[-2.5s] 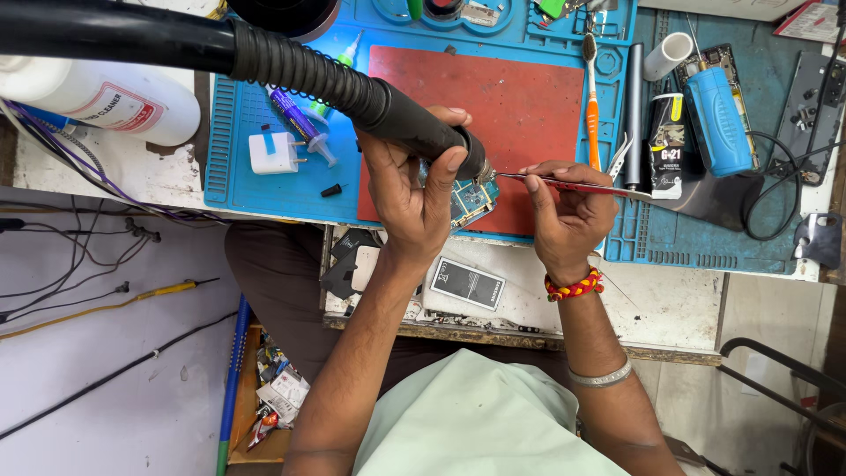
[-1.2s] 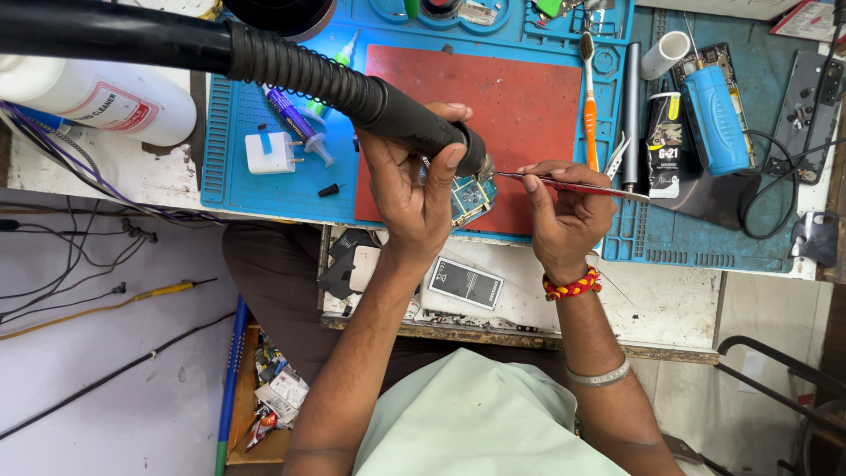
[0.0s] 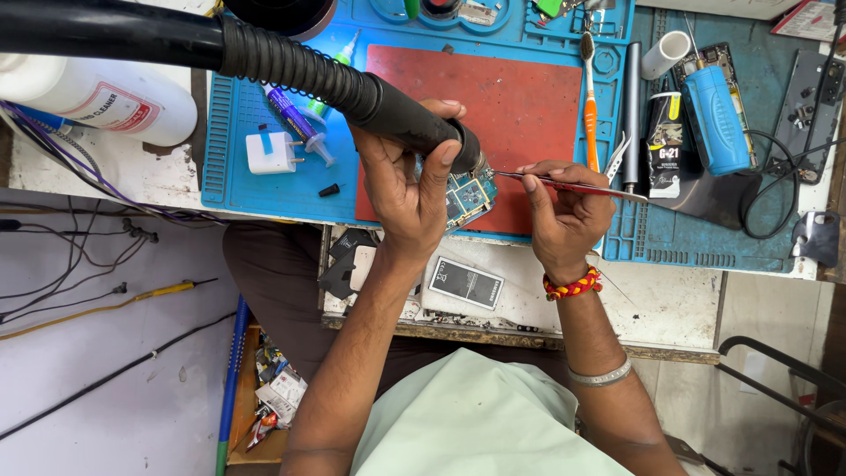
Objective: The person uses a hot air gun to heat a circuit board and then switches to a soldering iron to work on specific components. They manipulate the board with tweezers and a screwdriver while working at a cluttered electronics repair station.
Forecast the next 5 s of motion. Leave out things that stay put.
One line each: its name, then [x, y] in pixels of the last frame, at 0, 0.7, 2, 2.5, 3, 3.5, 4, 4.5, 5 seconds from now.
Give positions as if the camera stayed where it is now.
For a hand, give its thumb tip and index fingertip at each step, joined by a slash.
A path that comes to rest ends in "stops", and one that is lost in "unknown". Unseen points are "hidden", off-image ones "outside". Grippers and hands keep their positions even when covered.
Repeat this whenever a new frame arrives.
red tweezers: [572, 185] [573, 185] [579, 153] [577, 151] [590, 171] [571, 183] stops
right hand: [526, 170]/[556, 163] [529, 177]/[556, 171] [542, 154]/[572, 132] [540, 155]/[568, 130] [549, 165]/[581, 154] [529, 178]/[558, 168] stops

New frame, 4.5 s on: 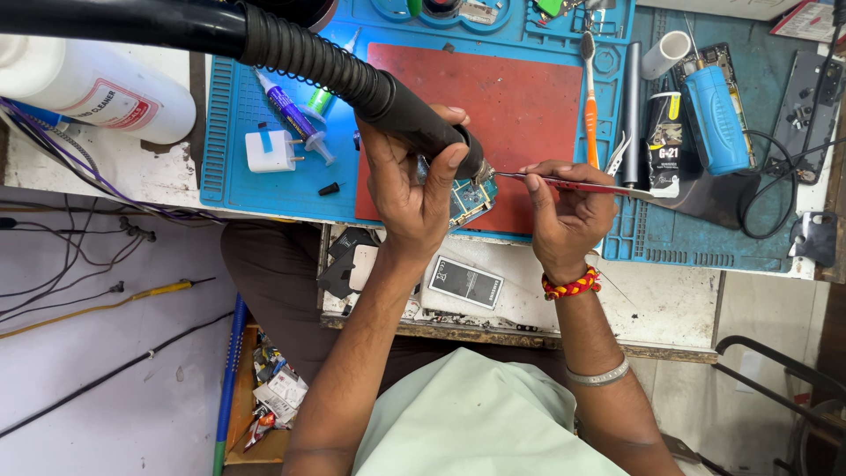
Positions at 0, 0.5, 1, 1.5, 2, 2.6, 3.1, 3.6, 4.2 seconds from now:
black hot air gun: [407, 116] [407, 113] [403, 110] [397, 111] [402, 113] [406, 116] [409, 121] [386, 132] [219, 294]
left hand: [458, 149]/[372, 92] [460, 144]/[379, 89] [455, 145]/[367, 88] [452, 143]/[364, 90] [456, 143]/[368, 89] [457, 145]/[372, 92] [459, 150]/[377, 96] [446, 158]/[359, 106] [286, 318]/[116, 288]

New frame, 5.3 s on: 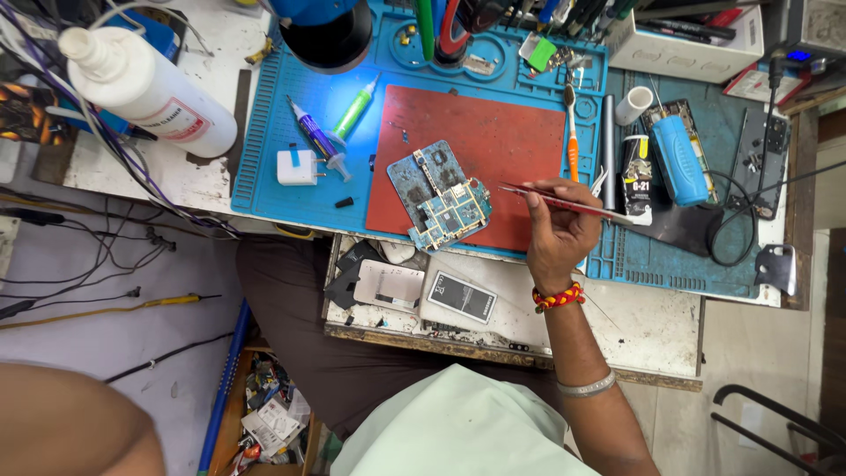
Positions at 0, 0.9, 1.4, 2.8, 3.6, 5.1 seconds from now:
red tweezers: [566, 204] [581, 240] [562, 224] [537, 164] [540, 154] [540, 162]
left hand: [110, 307]/[41, 315] [134, 281]/[92, 277] [149, 278]/[118, 275] [383, 278]/[374, 258] [403, 256]/[427, 155] [423, 261]/[409, 149]
right hand: [532, 195]/[560, 189] [578, 230]/[574, 216] [564, 218]/[556, 200] [543, 171]/[547, 159] [529, 184]/[533, 166] [552, 184]/[553, 170]

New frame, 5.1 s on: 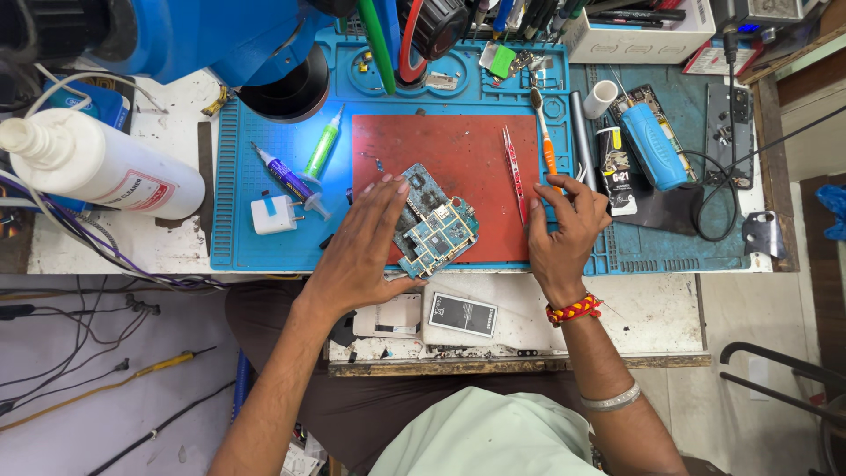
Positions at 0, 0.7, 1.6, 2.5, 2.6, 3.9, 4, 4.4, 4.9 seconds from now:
red tweezers: [514, 176] [514, 176] [514, 176] [514, 176] [514, 176] [521, 182] [552, 200] [554, 246] [547, 249]
circuit board in metal holder: [432, 230] [453, 228] [456, 224] [410, 224] stops
green syringe: [324, 145] [324, 145] [324, 145] [324, 145] [324, 145] [425, 254] [449, 248] [461, 237] [438, 224]
left hand: [427, 286]/[402, 184] [472, 273]/[406, 215] [485, 262]/[417, 223] [336, 202]/[309, 179] [333, 182]/[304, 159] [428, 241]/[414, 220] [449, 244]/[443, 216] [454, 242]/[460, 210] [505, 242]/[514, 208]
right hand: [534, 201]/[533, 189] [533, 200]/[534, 188] [603, 223]/[612, 205] [528, 201]/[529, 187] [530, 203]/[531, 188] [518, 177]/[521, 157] [553, 181]/[552, 160] [560, 246]/[565, 229] [544, 248]/[561, 229]

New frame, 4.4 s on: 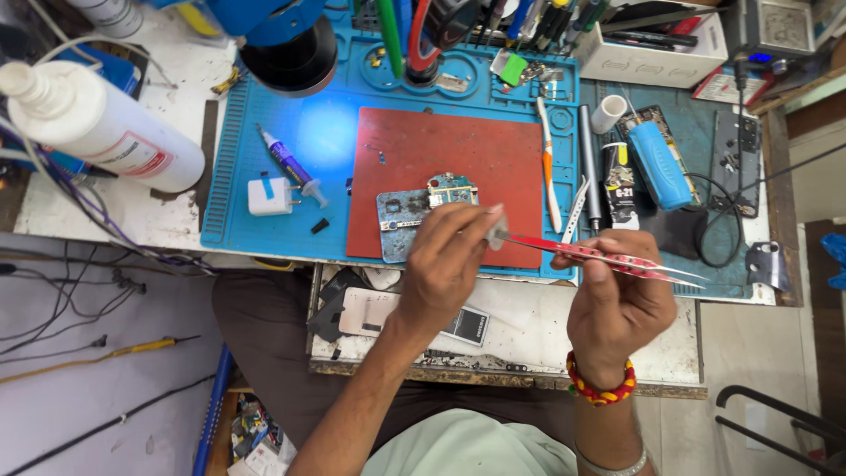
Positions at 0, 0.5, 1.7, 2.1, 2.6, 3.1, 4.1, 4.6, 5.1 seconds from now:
red tweezers: [598, 258] [566, 259] [550, 253] [551, 257] [552, 261] [612, 235] [556, 199] stops
circuit board in metal holder: [442, 198] [442, 198] [442, 198] [442, 198] [442, 198] [442, 198] [442, 198] [470, 219] [468, 221]
green syringe: [496, 234] [475, 219] hidden hidden hidden [380, 144] [341, 138] stops
left hand: [481, 240]/[497, 206] [533, 248]/[551, 214] [541, 250]/[554, 203] [542, 249]/[554, 199] [543, 250]/[560, 202] [426, 196]/[441, 186] [390, 201]/[400, 174] [455, 278]/[425, 168] [449, 274]/[421, 170]
right hand: [595, 261]/[604, 244] [574, 262]/[595, 244] [553, 238]/[564, 233] [554, 238]/[565, 233] [556, 242]/[565, 237] [639, 221]/[635, 207] [843, 60]/[845, 62] outside outside

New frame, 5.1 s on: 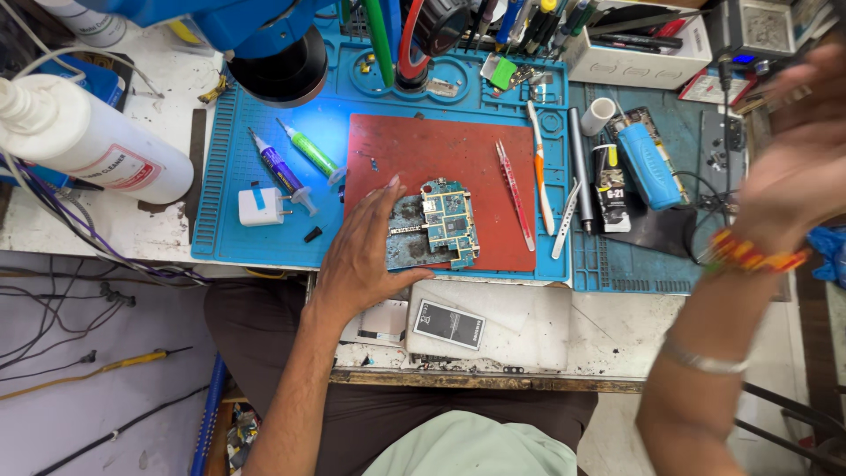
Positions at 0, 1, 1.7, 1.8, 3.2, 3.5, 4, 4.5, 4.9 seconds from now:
dark gray soldering iron: hidden [561, 226] [541, 243] [541, 243] [529, 243] stops
left hand: [431, 280]/[394, 180] [434, 281]/[391, 171] [432, 245]/[400, 181] [430, 242]/[399, 180] [434, 240]/[408, 179] [414, 220]/[409, 184] stops
right hand: outside [499, 199]/[505, 186] [478, 215]/[481, 206] [478, 215]/[484, 200] [466, 215]/[473, 205] stops

